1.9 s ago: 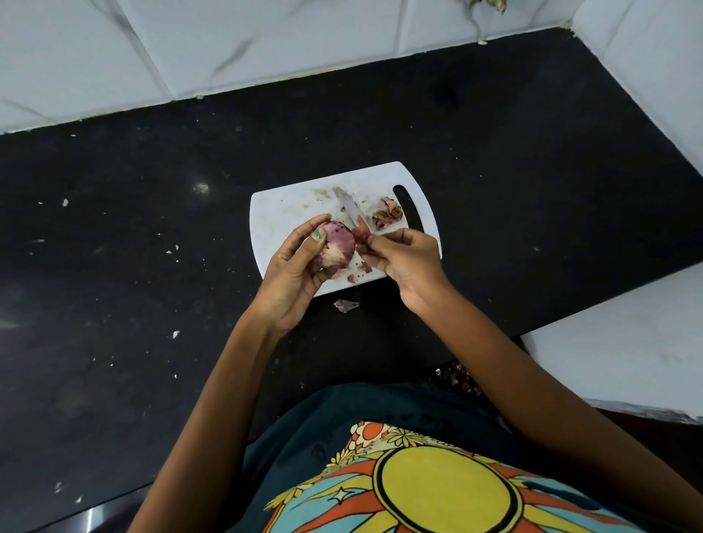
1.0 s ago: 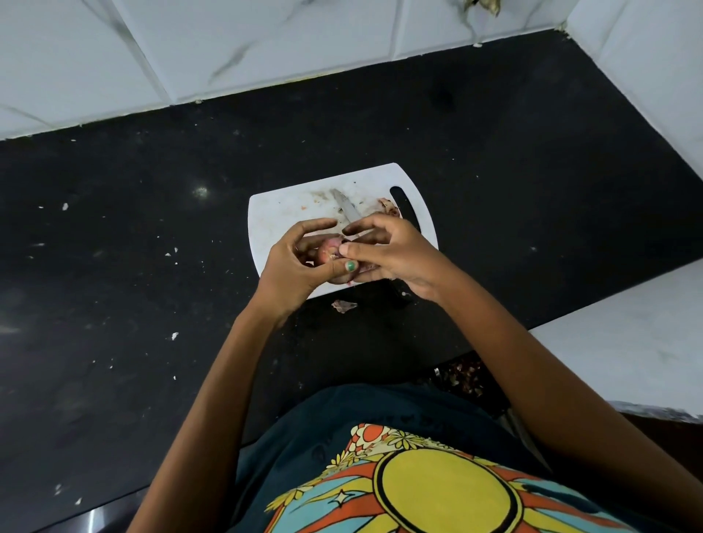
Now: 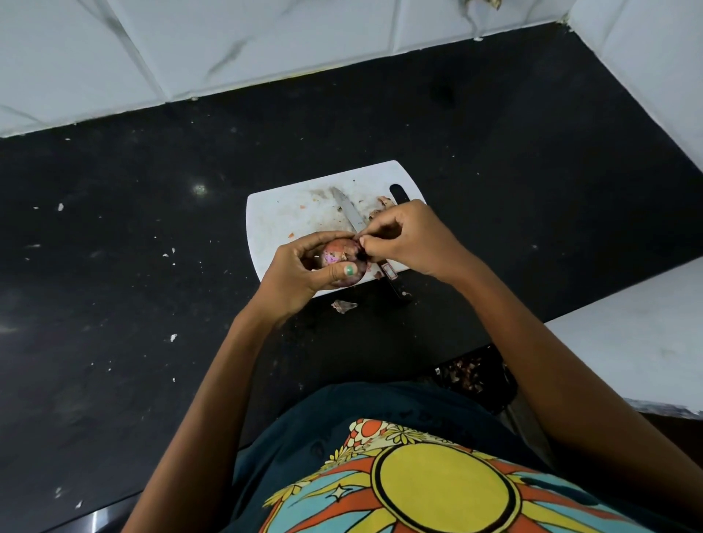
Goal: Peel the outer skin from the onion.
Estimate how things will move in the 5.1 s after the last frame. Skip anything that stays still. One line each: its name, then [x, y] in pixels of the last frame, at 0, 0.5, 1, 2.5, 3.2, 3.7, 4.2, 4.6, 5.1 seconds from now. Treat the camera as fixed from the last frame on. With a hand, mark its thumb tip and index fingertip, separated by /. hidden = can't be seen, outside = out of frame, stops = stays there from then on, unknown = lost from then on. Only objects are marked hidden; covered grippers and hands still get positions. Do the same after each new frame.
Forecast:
red onion: [343, 259] [339, 256] [339, 254] [344, 246] [337, 245] [337, 250] [335, 251] stops
left hand: [355, 268]/[354, 238] [353, 265]/[354, 232] [350, 269]/[347, 224] [360, 267]/[350, 233] [354, 268]/[348, 223] [356, 276]/[353, 230] [353, 277]/[350, 234] [351, 274]/[349, 231] [348, 271]/[348, 228]
right hand: [361, 240]/[358, 244] [349, 237]/[349, 236] [365, 253]/[374, 258] [366, 228]/[365, 230] [344, 248]/[349, 227] [354, 249]/[353, 242] [344, 261]/[351, 248] [345, 259]/[351, 247] [344, 255]/[348, 241]

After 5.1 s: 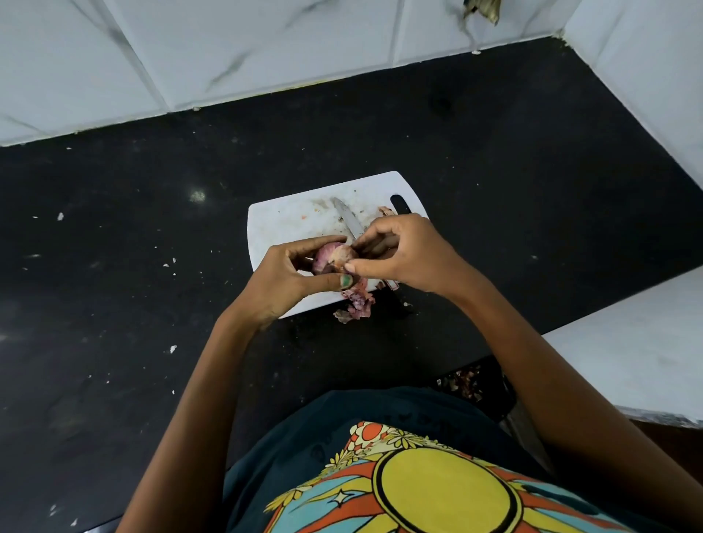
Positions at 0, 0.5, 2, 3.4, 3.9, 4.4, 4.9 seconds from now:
left hand: [350, 283]/[350, 240] [352, 281]/[349, 241] [350, 271]/[341, 242] [344, 270]/[337, 244] [350, 268]/[340, 245] [346, 267]/[336, 247] [352, 276]/[342, 256]
right hand: [346, 267]/[350, 253] [347, 260]/[351, 246] [362, 259]/[355, 238] [367, 256]/[356, 245] [348, 270]/[349, 239] [348, 264]/[351, 240] [356, 271]/[354, 250]

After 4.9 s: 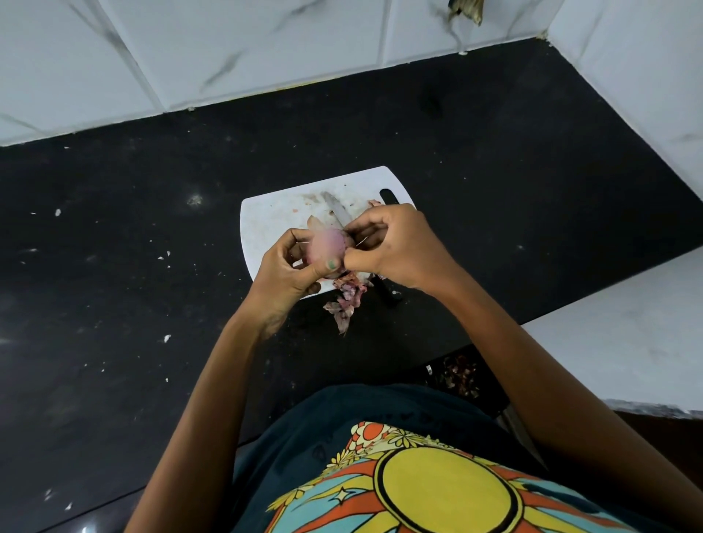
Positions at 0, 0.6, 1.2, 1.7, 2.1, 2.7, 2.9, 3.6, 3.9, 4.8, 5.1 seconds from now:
red onion: [327, 249] [324, 240] [319, 238] [316, 244] [321, 239] [327, 243] [328, 245] [327, 241] stops
left hand: [337, 259]/[328, 241] [329, 252]/[324, 229] [312, 244]/[323, 217] [330, 254]/[319, 221] [345, 260]/[329, 209] [348, 269]/[339, 216] [348, 269]/[341, 217] [348, 259]/[338, 216] [344, 254]/[335, 212] [351, 248]/[334, 211] [345, 256]/[332, 210]
right hand: [342, 255]/[340, 236] [336, 243]/[343, 238] [354, 239]/[361, 237] [352, 222]/[355, 237] [324, 247]/[338, 223] [359, 232]/[358, 228] [371, 252]/[356, 243] [349, 238]/[346, 231] [326, 242]/[343, 230] [356, 240]/[359, 240] [351, 241]/[352, 253]

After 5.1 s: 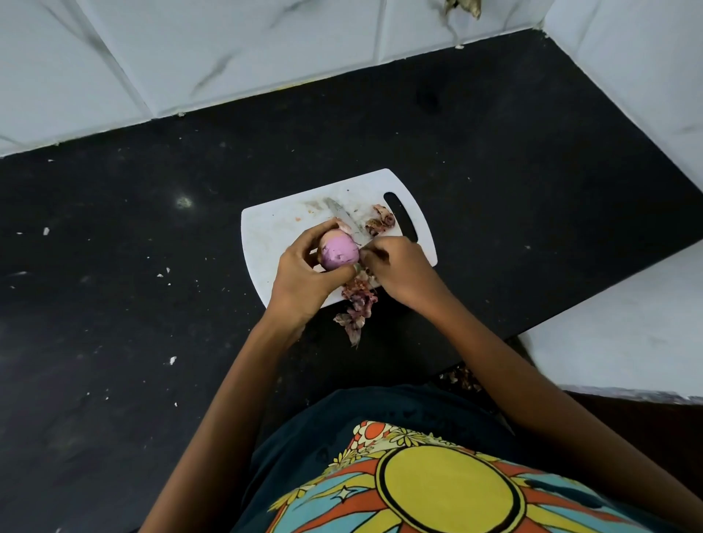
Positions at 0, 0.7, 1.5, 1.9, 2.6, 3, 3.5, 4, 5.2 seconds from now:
red onion: [338, 251] [336, 248] [344, 240] [344, 238] [345, 246] [330, 249] [327, 250] [321, 248] [318, 236]
left hand: [357, 269]/[341, 222] [356, 277]/[348, 218] [356, 267]/[342, 201] [344, 238]/[346, 230] [352, 256]/[344, 233] [334, 245]/[332, 234] [335, 244]/[331, 238] [328, 240]/[331, 238] [291, 228]/[349, 230]
right hand: [361, 252]/[362, 264] [365, 248]/[362, 240] [345, 241]/[350, 219] [346, 236]/[348, 216] [360, 247]/[362, 254] [353, 223]/[351, 225] [332, 246]/[337, 233] [343, 240]/[342, 234] [366, 238]/[366, 234]

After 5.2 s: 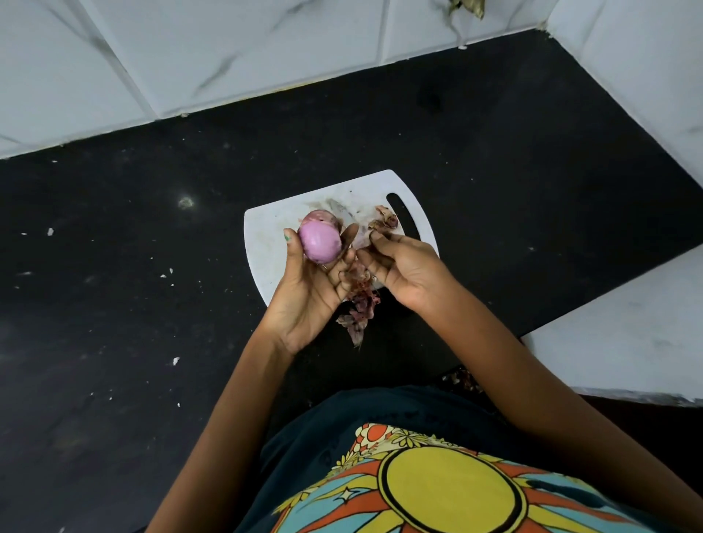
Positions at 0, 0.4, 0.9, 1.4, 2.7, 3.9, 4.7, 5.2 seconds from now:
red onion: [321, 237] [330, 242] [328, 244] [327, 244] [334, 242] [327, 243] [323, 244] [333, 245]
left hand: [294, 230]/[352, 232] [321, 235]/[340, 223] [332, 233]/[335, 213] [332, 233]/[335, 213] [329, 235]/[334, 214] [313, 229]/[354, 230] [308, 231]/[344, 234] [325, 237]/[337, 221]
right hand: [369, 239]/[369, 235] [365, 223]/[365, 237] [341, 247]/[346, 230] [341, 245]/[348, 233] [353, 225]/[353, 222] [331, 245]/[343, 223] [350, 231]/[352, 229] [371, 226]/[367, 232]

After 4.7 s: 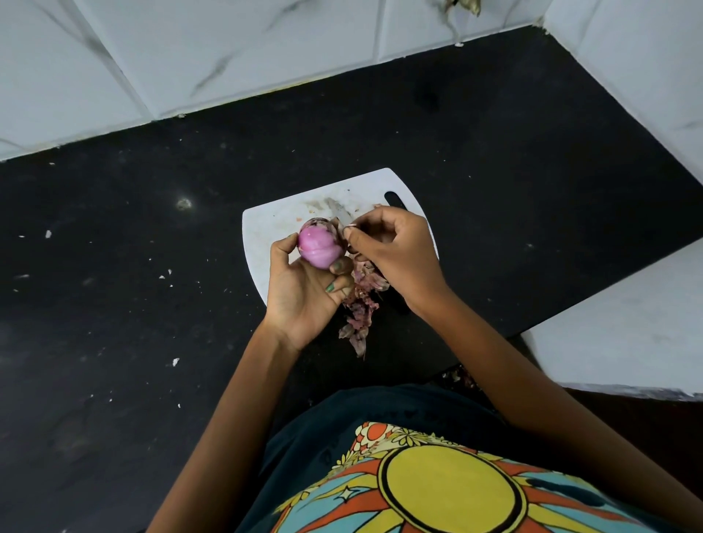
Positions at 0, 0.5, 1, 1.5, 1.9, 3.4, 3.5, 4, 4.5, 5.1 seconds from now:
red onion: [321, 243] [331, 244] [329, 244] [325, 245] [327, 246] stops
left hand: [306, 230]/[342, 233] [323, 236]/[335, 220] [340, 252]/[331, 208] [332, 244]/[327, 207] [330, 245]/[327, 209] [327, 240]/[341, 226] [329, 243]/[339, 222] [339, 257]/[336, 217] [334, 255]/[335, 221] [330, 250]/[335, 221]
right hand: [348, 229]/[350, 228] [368, 225]/[365, 231] [342, 243]/[347, 226] [336, 246]/[346, 231] [351, 230]/[349, 227] [372, 229]/[374, 243] [358, 221]/[356, 234] [337, 249]/[344, 242] [341, 249]/[344, 241] [358, 229]/[359, 229]

